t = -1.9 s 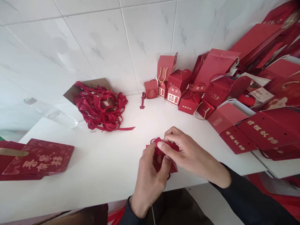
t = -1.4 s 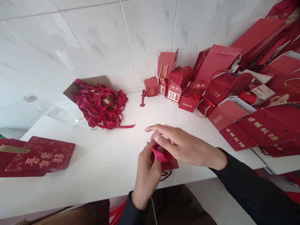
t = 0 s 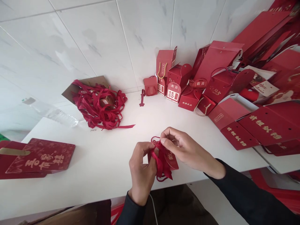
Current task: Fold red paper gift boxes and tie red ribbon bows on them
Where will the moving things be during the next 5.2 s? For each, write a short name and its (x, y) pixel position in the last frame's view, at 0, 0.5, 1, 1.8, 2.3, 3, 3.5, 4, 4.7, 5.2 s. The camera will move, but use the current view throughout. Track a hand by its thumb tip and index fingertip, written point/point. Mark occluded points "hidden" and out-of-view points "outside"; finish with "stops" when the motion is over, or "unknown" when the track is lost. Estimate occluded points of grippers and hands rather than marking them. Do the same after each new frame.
red gift box with gold characters and cord handles: (165, 159) (163, 157) (164, 159) (163, 160) (165, 160) (165, 162) (171, 163) (163, 164) (167, 161) (165, 162)
red satin ribbon: (160, 159) (161, 151) (163, 155) (161, 155) (163, 153) (161, 149) (164, 147) (160, 149) (165, 147) (166, 149)
left hand: (153, 150)/(155, 149) (154, 157)/(155, 157) (134, 158)/(146, 153) (145, 153)/(151, 162) (147, 152)/(150, 152) (159, 158)/(160, 158) (168, 161)/(173, 157) (157, 157)/(157, 159) (159, 151)/(153, 137) (164, 154)/(165, 147)
right hand: (161, 140)/(163, 146) (172, 134)/(173, 138) (178, 146)/(176, 139) (177, 152)/(174, 152) (177, 148)/(174, 149) (172, 150)/(166, 146) unknown

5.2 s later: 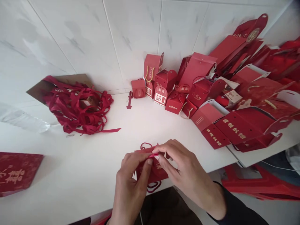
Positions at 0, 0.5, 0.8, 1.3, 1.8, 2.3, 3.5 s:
red satin ribbon: (153, 154) (152, 150) (150, 158) (150, 155) (150, 161) stops
left hand: (151, 159)/(152, 152) (150, 152)/(153, 154) (158, 163)/(161, 163) (147, 149)/(152, 162) (153, 158)/(156, 157) (147, 161)/(152, 154) (141, 161)/(145, 158)
right hand: (160, 154)/(153, 154) (157, 164)/(151, 168) (154, 154)/(149, 156) (156, 152)/(152, 153) (152, 162)/(153, 159) (153, 159)/(152, 157) (155, 154)/(153, 157)

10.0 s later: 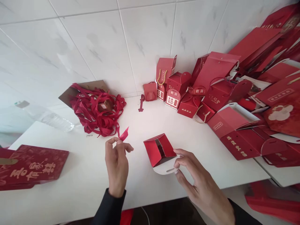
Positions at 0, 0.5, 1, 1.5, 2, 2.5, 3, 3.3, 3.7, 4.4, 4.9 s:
red gift box with rounded slotted flaps: (160, 152) (164, 155) (164, 156) (164, 168) (165, 169) (165, 171) (165, 170) (166, 171) (163, 173) stops
red satin ribbon: (121, 134) (137, 145) (148, 167) (171, 172) (191, 176) (191, 176) (190, 173) (188, 170) (169, 168) (155, 168) (137, 170)
left hand: (121, 141)/(122, 142) (142, 157)/(143, 160) (162, 182)/(170, 184) (157, 172)/(156, 162) (162, 178)/(167, 168) (164, 178)/(170, 166) (167, 171)/(172, 171) (162, 167)/(167, 167) (155, 170)/(150, 164) (147, 169)/(146, 165) (118, 165)/(120, 171)
right hand: (179, 169)/(176, 172) (173, 159)/(170, 151) (186, 189)/(183, 195) unknown

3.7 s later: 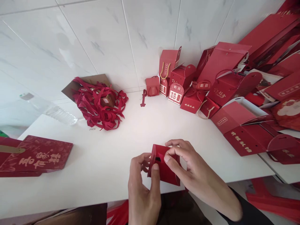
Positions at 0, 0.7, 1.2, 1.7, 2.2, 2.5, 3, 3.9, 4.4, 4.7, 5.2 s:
red gift box with rounded slotted flaps: (164, 164) (164, 166) (165, 165) (167, 166) (169, 166) (171, 166) (171, 169) (170, 167) (169, 167) (169, 167) (175, 167)
red satin ribbon: (170, 160) (156, 161) (138, 162) (164, 164) (166, 155) (165, 151) (157, 151) (155, 157) (166, 157) (165, 160) (173, 163)
left hand: (155, 162)/(151, 156) (148, 161)/(147, 157) (120, 157)/(121, 162) unknown
right hand: (166, 155)/(165, 160) (158, 157)/(158, 165) (164, 166)/(164, 145) (187, 168)/(185, 167) (181, 160)/(175, 159) (176, 156)/(169, 153) (174, 152)/(164, 146) (176, 152)/(165, 151) (172, 151)/(175, 157) (178, 161)/(181, 164) (191, 147)/(221, 159)

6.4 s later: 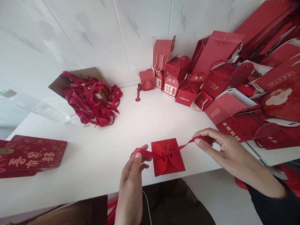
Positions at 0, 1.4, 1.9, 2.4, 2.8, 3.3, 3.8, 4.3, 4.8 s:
red satin ribbon: (166, 154) (163, 153) (164, 150) (161, 144) (164, 148) (165, 150) (165, 152) (166, 148) (164, 155)
left hand: (139, 152)/(147, 149) (144, 147)/(147, 159) (151, 148)/(156, 144) (158, 146)/(166, 142) (162, 147)/(167, 143) (161, 145)/(164, 151) (173, 150)/(172, 167) (167, 147)/(173, 163) (171, 154)/(171, 151)
right hand: (194, 139)/(194, 141) (185, 141)/(180, 139) (186, 148)/(184, 153) (169, 147)/(168, 153) (167, 144)/(165, 146) (174, 151)/(169, 155) (171, 147)/(164, 147) (173, 147)/(171, 150) (176, 160)/(173, 158)

